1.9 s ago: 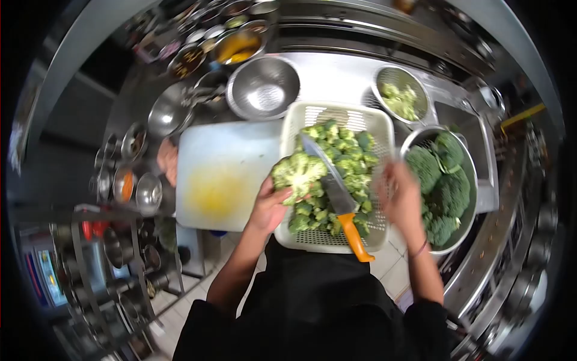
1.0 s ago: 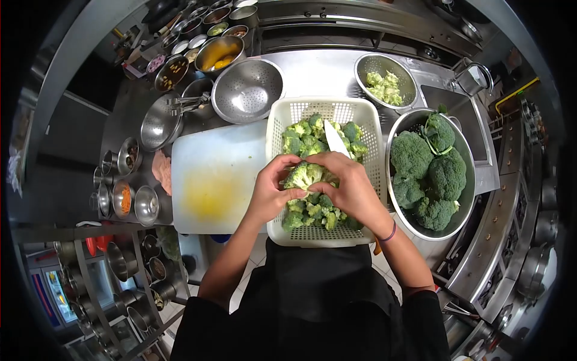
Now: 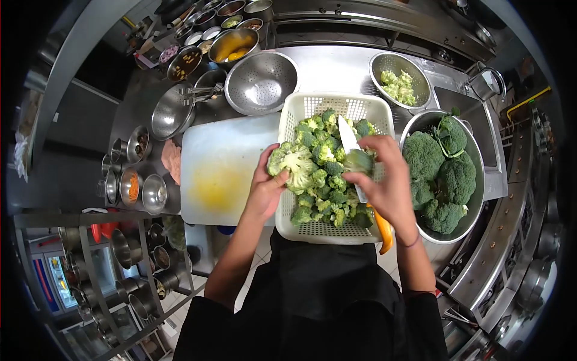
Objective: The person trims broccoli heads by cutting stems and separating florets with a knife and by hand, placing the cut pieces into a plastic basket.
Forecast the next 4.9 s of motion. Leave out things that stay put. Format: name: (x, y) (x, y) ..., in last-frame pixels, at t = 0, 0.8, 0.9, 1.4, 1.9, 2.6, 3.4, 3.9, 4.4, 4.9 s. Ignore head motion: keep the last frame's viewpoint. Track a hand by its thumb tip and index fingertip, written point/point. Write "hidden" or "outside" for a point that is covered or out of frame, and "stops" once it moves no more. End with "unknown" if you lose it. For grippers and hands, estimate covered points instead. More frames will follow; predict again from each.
orange-handled chef's knife: (361, 185) (361, 185) (361, 185) (362, 177) (367, 176) (312, 135) (305, 148) (325, 167) (404, 188) (401, 201)
trimmed broccoli crown: (291, 165) (284, 164) (279, 166) (269, 174) (285, 176) (305, 183) (305, 178) (301, 200) (338, 199) (403, 199)
left hand: (287, 172)/(279, 149) (297, 170)/(281, 143) (272, 157)/(278, 149) (259, 162)/(276, 151) (269, 157)/(293, 159) (290, 155)/(325, 155) (327, 191)/(330, 165) (298, 204)/(322, 175) (347, 200)/(337, 151) (423, 200)/(393, 121)
right hand: (350, 172)/(363, 143) (319, 181)/(340, 166) (321, 177)/(339, 154) (373, 212)/(383, 187) (362, 211)/(372, 190) (326, 197)/(334, 191) (329, 205)/(334, 199) (333, 205)/(330, 187) (382, 211)/(387, 200) (383, 220)/(386, 210)

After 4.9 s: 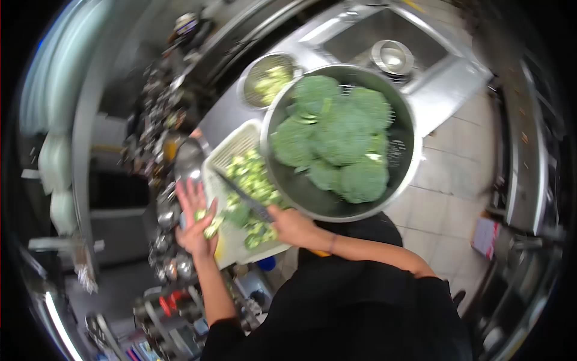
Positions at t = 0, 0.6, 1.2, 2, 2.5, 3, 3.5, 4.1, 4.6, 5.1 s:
orange-handled chef's knife: (259, 209) (261, 209) (257, 215) (263, 209) (168, 200) (197, 202) (228, 212) (232, 202) (176, 215) (193, 215)
large broccoli head: (343, 134) (343, 134) (343, 134) (211, 191) (216, 207) (207, 207) (203, 212) (187, 223) (204, 212) (202, 218)
left hand: (212, 219)/(179, 182) (229, 199)/(193, 177) (328, 179)/(340, 117) (178, 226)/(198, 195) (196, 233)/(196, 203) (202, 230)/(184, 209) (207, 225)/(183, 218) (185, 239)/(165, 226) (180, 225)/(186, 207) (173, 225)/(179, 210)
right hand: (276, 226)/(276, 216) (277, 227)/(280, 215) (285, 236)/(282, 233) (264, 215)/(261, 207) (192, 230)/(190, 228) (214, 223)/(219, 220) (239, 223)/(240, 220) (242, 216)/(245, 212) (200, 242)/(196, 237) (216, 235)/(215, 230)

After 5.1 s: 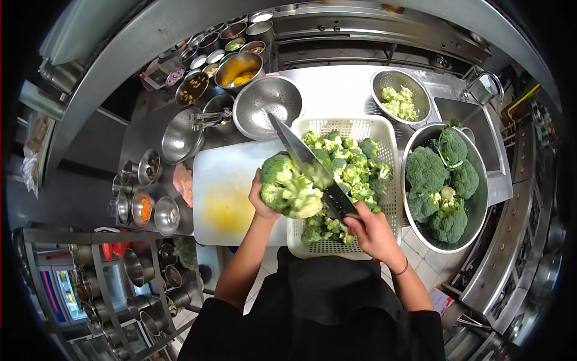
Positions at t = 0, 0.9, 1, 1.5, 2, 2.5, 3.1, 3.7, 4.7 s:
orange-handled chef's knife: (325, 183) (323, 190) (327, 192) (349, 181) (374, 182) (312, 203) (322, 170) (318, 174) (378, 167)
large broccoli head: (291, 185) (293, 188) (295, 188) (315, 175) (291, 155) (306, 174) (317, 179) (320, 173) (315, 143)
left hand: (254, 174)/(280, 159) (257, 178)/(284, 159) (261, 177)/(290, 157) (298, 196)/(290, 158) (295, 172)/(279, 147) (276, 160)/(305, 157) (286, 164)/(318, 158) (284, 159)/(306, 149) (302, 166)/(283, 131)
right hand: (346, 224)/(349, 218) (343, 227)/(350, 220) (345, 227)/(351, 220) (363, 232)/(370, 226) (370, 210)/(372, 202) (365, 220)/(366, 215) (359, 206)/(363, 203) (356, 208)/(361, 206) (377, 199)/(374, 193)

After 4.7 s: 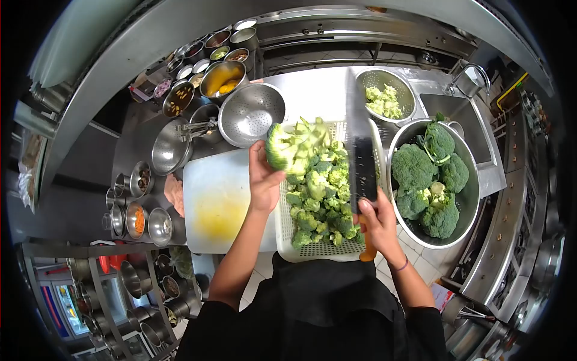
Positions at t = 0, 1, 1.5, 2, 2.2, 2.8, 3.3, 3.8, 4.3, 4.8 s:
orange-handled chef's knife: (362, 167) (346, 173) (399, 203) (382, 196) (353, 190) (338, 185) (357, 208) (327, 197) stops
large broccoli head: (295, 148) (310, 160) (340, 148) (318, 159) (314, 164) (315, 174) (296, 181) (265, 214) (268, 206) (302, 192)
left hand: (283, 171)/(264, 138) (311, 184)/(298, 162) (344, 145)/(351, 122) (316, 167)/(298, 147) (315, 179)/(300, 146) (319, 198)/(297, 158) (276, 196)/(286, 160) (243, 224)/(259, 197) (258, 220)/(259, 197) (300, 204)/(290, 175)
right hand: (360, 199)/(358, 193) (352, 212)/(359, 211) (394, 238)/(399, 239) (384, 241)/(391, 234) (368, 233)/(373, 225) (361, 231)/(362, 218) (357, 235)/(358, 222) (340, 147)/(327, 135) (361, 119)/(360, 103) (312, 206)/(310, 173)

